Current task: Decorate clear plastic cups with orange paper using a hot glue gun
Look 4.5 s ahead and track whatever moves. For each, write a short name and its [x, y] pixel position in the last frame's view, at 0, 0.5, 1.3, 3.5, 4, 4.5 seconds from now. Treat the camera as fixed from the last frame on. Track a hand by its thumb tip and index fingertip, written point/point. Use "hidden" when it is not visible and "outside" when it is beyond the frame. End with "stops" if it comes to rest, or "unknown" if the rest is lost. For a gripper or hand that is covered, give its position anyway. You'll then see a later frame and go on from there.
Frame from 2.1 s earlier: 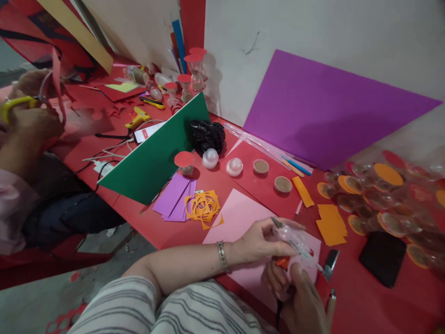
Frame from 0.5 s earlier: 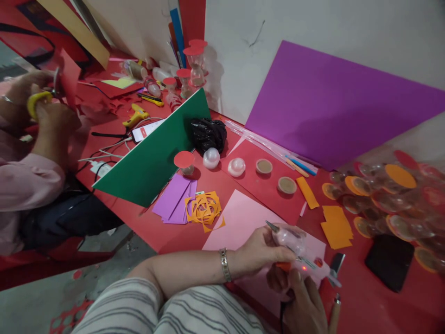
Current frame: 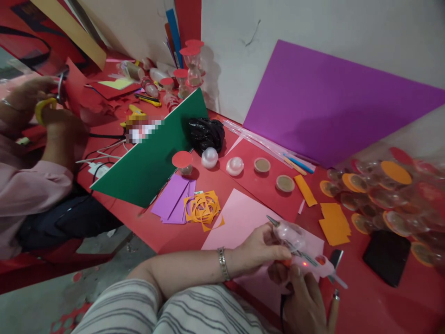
pink hot glue gun: [301, 248] [295, 248] [298, 250] [319, 268] [329, 271] [339, 275]
left hand: [300, 261]/[300, 232] [297, 255]/[296, 229] [296, 254]/[294, 227] [270, 228]/[276, 214] [268, 231]/[275, 215] [280, 239]/[280, 217]
right hand: [291, 287]/[281, 269] [283, 277]/[278, 273] [293, 286]/[278, 275] [307, 282]/[301, 289] unknown

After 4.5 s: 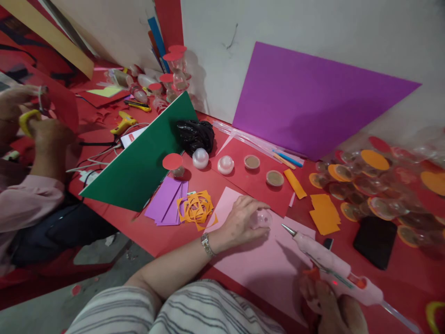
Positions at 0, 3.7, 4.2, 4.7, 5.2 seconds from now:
clear plastic cup: [261, 220] [265, 224] [267, 233] stops
left hand: [271, 233]/[270, 211] [268, 234]/[267, 215] [272, 250]/[270, 224] stops

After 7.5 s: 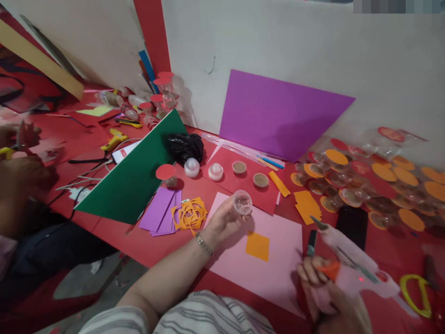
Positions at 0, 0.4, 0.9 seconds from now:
pink hot glue gun: [353, 259] [343, 260] [327, 245]
clear plastic cup: [242, 203] [242, 204] [248, 214]
left hand: [237, 200]/[243, 197] [236, 200]/[244, 197] [250, 206]/[251, 217]
right hand: [311, 270]/[305, 262] [323, 274]/[315, 275] [300, 254]/[296, 250]

